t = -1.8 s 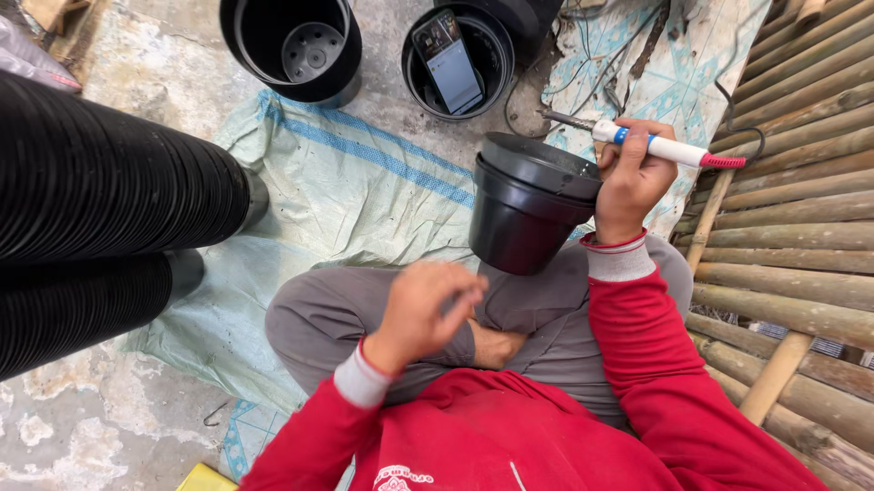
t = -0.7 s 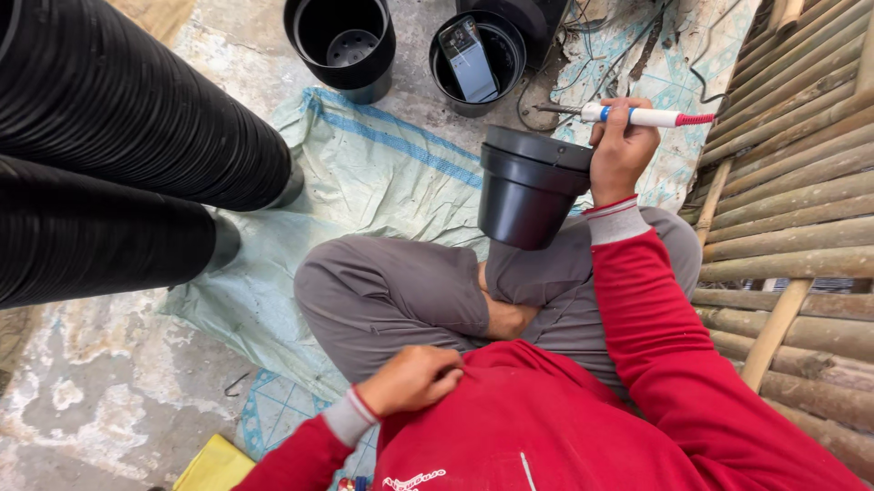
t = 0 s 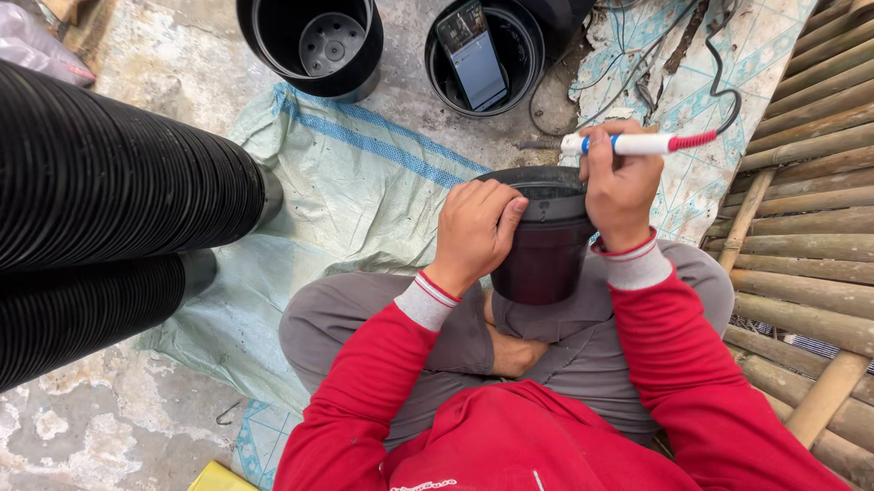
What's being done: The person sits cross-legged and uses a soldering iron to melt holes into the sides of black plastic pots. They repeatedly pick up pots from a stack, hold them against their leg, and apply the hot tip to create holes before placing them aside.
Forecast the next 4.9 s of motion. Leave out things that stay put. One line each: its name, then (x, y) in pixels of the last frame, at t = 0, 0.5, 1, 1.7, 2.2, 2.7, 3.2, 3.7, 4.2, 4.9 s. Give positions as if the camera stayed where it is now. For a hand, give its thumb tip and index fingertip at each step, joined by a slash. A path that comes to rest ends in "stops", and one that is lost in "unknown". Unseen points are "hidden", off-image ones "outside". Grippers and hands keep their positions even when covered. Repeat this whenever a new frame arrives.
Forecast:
white soldering iron: (615, 145) (598, 160) (628, 154) (617, 202) (613, 197) (600, 193) (582, 191) (630, 205) (621, 148) (644, 142)
dark grey plastic pot: (533, 211) (529, 216) (514, 209) (510, 200) (510, 198) (512, 200) (510, 201) (506, 201) (527, 188) (552, 212)
black plastic pot: (538, 252) (536, 258) (518, 242) (515, 234) (516, 231) (517, 232) (514, 235) (511, 236) (519, 244) (546, 269)
left hand: (529, 198)/(519, 198) (529, 214)/(508, 225) (488, 173)/(486, 200) (490, 160)/(491, 187) (493, 158)/(493, 186) (499, 159)/(498, 188) (495, 161)/(493, 189) (491, 162)/(488, 187) (439, 159)/(467, 157) (437, 162)/(481, 153)
right hand: (596, 130)/(586, 136) (576, 148)/(571, 151) (608, 139)/(604, 138) (590, 187)/(589, 192) (589, 182)/(589, 187) (573, 183)/(576, 188) (556, 183)/(560, 188) (599, 185)/(597, 194) (645, 137)/(615, 129) (661, 132)/(630, 132)

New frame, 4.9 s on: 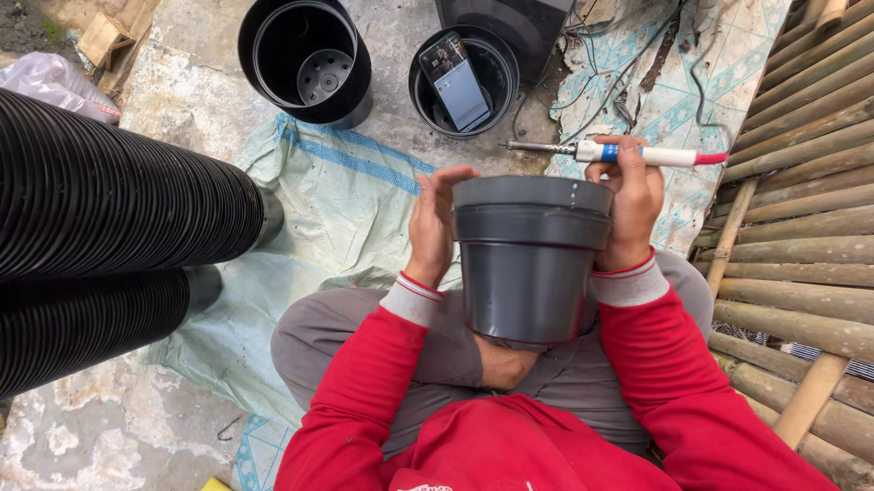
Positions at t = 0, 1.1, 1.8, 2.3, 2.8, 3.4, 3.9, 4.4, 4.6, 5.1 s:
white soldering iron: (615, 153) (588, 210) (576, 212) (565, 210) (551, 210) (545, 214) (773, 248) (755, 224) (737, 207) (739, 200)
dark grey plastic pot: (531, 221) (488, 213) (485, 214) (485, 216) (487, 217) (485, 219) (488, 214) outside outside outside
black plastic pot: (527, 276) (495, 247) (492, 247) (493, 248) (494, 250) (493, 251) (493, 258) (119, 203) outside hidden
left hand: (419, 176)/(463, 168) (472, 182)/(466, 194) (474, 181)/(468, 195) (474, 181)/(467, 196) (475, 183)/(466, 197) (476, 182)/(465, 195) (414, 172)/(435, 206) (24, 330)/outside unknown
right hand: (630, 143)/(601, 144) (563, 199)/(563, 204) (552, 201)/(553, 205) (543, 200)/(545, 205) (531, 202)/(533, 207) (527, 207)/(532, 212) (800, 229)/(765, 241) (820, 212)/(772, 224) (807, 198)/(758, 223) (783, 194)/(747, 213)

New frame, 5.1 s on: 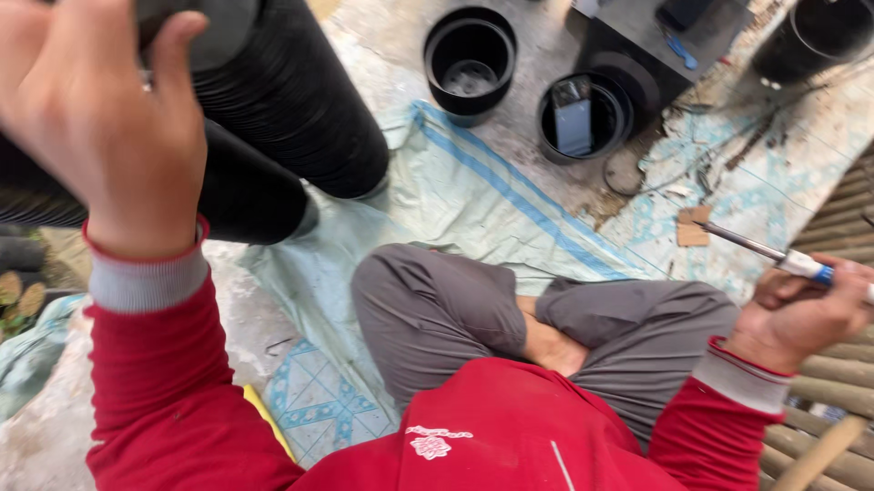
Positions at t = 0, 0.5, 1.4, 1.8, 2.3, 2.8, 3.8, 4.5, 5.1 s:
white soldering iron: (813, 269) (735, 270) (701, 262) (701, 261) (699, 259) (701, 258) (703, 196) (696, 222) (681, 238)
dark grey plastic pot: (184, 25) (458, 48) (467, 46) (469, 52) (465, 52) (455, 33) (565, 231) (566, 219) (565, 217)
black plastic pot: (470, 59) (470, 59) (470, 59) (470, 59) (488, 71) (482, 46) (577, 247) (586, 221) (577, 216)
left hand: (190, 72)/(157, 37) (481, 67)/(477, 63) (484, 86)/(473, 84) (485, 97)/(478, 96) (478, 98)/(471, 95) (477, 78)/(470, 80) (565, 253)/(567, 211) (560, 199)/(555, 197) (558, 191)/(547, 206)
right hand: (852, 271)/(817, 281) (755, 255)/(740, 264) (712, 252)/(700, 255) (711, 248)/(698, 253) (708, 242)/(697, 249) (709, 245)/(696, 250) (693, 182)/(681, 184) (685, 207)/(678, 211) (667, 223)/(661, 227)

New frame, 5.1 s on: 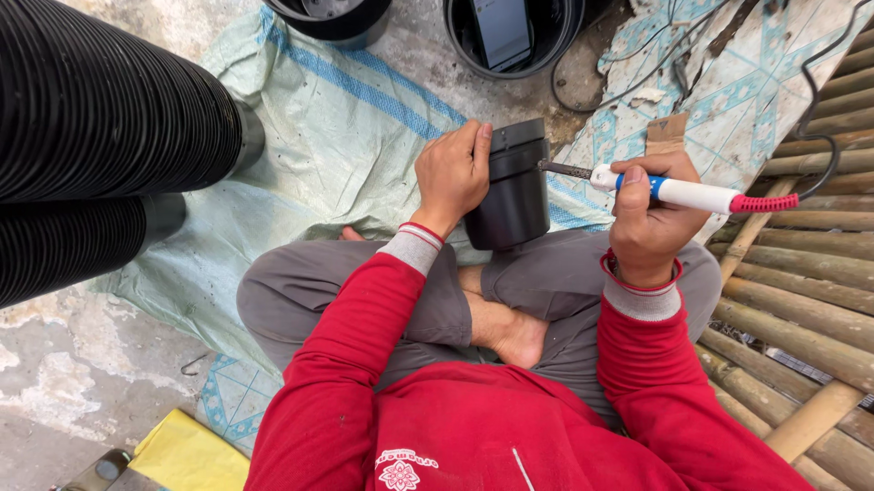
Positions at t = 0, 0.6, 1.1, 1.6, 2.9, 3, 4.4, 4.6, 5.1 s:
white soldering iron: (655, 188) (626, 188) (620, 186) (607, 180) (670, 122) (647, 122) (629, 141) (669, 145) (673, 181)
dark grey plastic pot: (501, 161) (506, 161) (504, 160) (505, 163) (524, 166) (529, 166) (529, 183) (515, 171) (499, 169)
black plastic pot: (505, 198) (508, 197) (507, 196) (506, 197) (520, 211) (525, 222) (528, 229) (514, 213) (501, 204)
left hand: (487, 126)/(477, 147) (497, 128)/(485, 150) (497, 128)/(485, 147) (501, 130)/(489, 149) (466, 119)/(464, 144) (442, 124)/(462, 146) (526, 170)/(497, 189) (506, 144)/(483, 172) (492, 127)/(478, 156)
right hand: (636, 168)/(627, 171) (604, 169)/(598, 172) (598, 168)/(595, 170) (583, 164)/(579, 169) (686, 117)/(663, 112) (670, 111)/(638, 102) (620, 129)/(612, 123) (663, 128)/(656, 123) (661, 159)/(649, 165)

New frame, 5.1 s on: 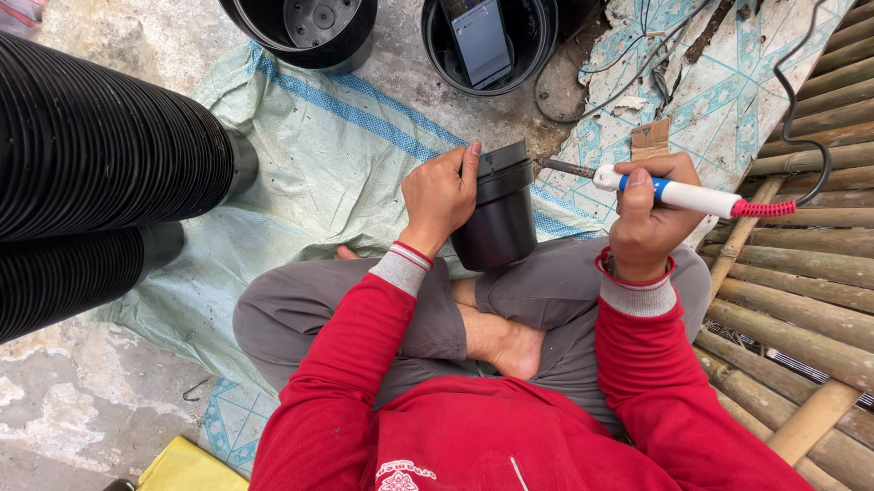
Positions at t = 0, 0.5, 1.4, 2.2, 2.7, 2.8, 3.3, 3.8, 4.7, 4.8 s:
white soldering iron: (655, 190) (630, 204) (599, 206) (575, 197) (563, 195) (561, 193) (683, 154) (626, 145) (599, 176) (621, 177)
dark grey plastic pot: (488, 184) (488, 181) (488, 183) (486, 185) (486, 184) (487, 184) (494, 176) (522, 201) (513, 203) (511, 197)
black plastic pot: (492, 218) (492, 217) (493, 220) (491, 221) (491, 220) (491, 220) (496, 214) (518, 258) (516, 249) (514, 242)
left hand: (477, 145)/(466, 173) (478, 142)/(467, 173) (479, 144)/(472, 170) (479, 147)/(469, 172) (479, 147)/(467, 175) (479, 146)/(467, 174) (467, 146)/(460, 173) (426, 139)/(455, 179) (514, 189)/(491, 208) (502, 179)/(483, 203)
right hand: (643, 169)/(632, 174) (606, 185)/(599, 186) (577, 191)/(571, 193) (552, 185)/(549, 189) (541, 184)/(539, 188) (538, 182)/(539, 187) (687, 137)/(674, 131) (646, 136)/(619, 132) (583, 162)/(581, 153) (607, 160)/(604, 151)

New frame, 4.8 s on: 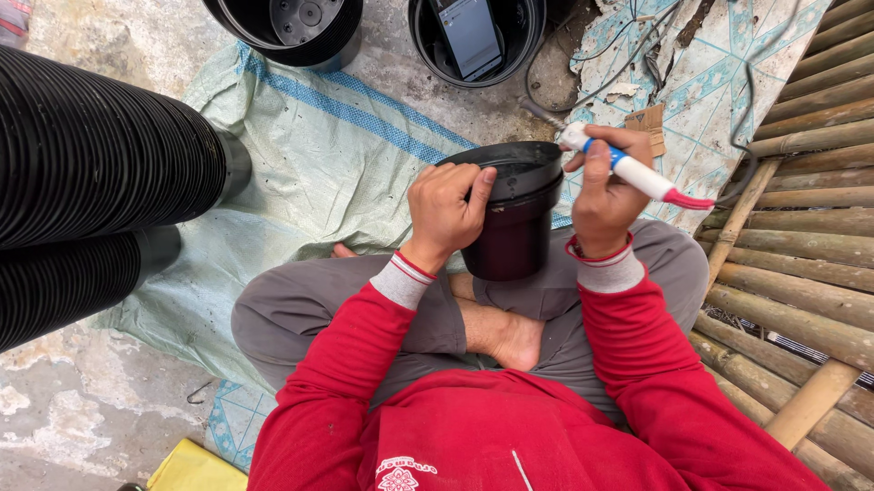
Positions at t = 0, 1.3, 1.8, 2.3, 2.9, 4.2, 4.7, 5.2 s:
white soldering iron: (612, 160) (599, 196) (589, 191) (577, 185) (558, 182) (688, 119) (688, 127) (680, 128)
dark grey plastic pot: (503, 184) (485, 176) (483, 176) (483, 176) (483, 175) hidden outside outside
black plastic pot: (507, 229) (490, 212) (489, 212) (487, 212) (486, 213) hidden hidden hidden
left hand: (493, 167)/(475, 191) (469, 137)/(463, 167) stops
right hand: (597, 143)/(594, 134) (575, 182)/(570, 183) (566, 177)/(561, 179) (554, 173)/(549, 176) (535, 170)/(535, 174) (714, 85)/(697, 98) (700, 92)/(684, 104) (680, 103)/(668, 115)

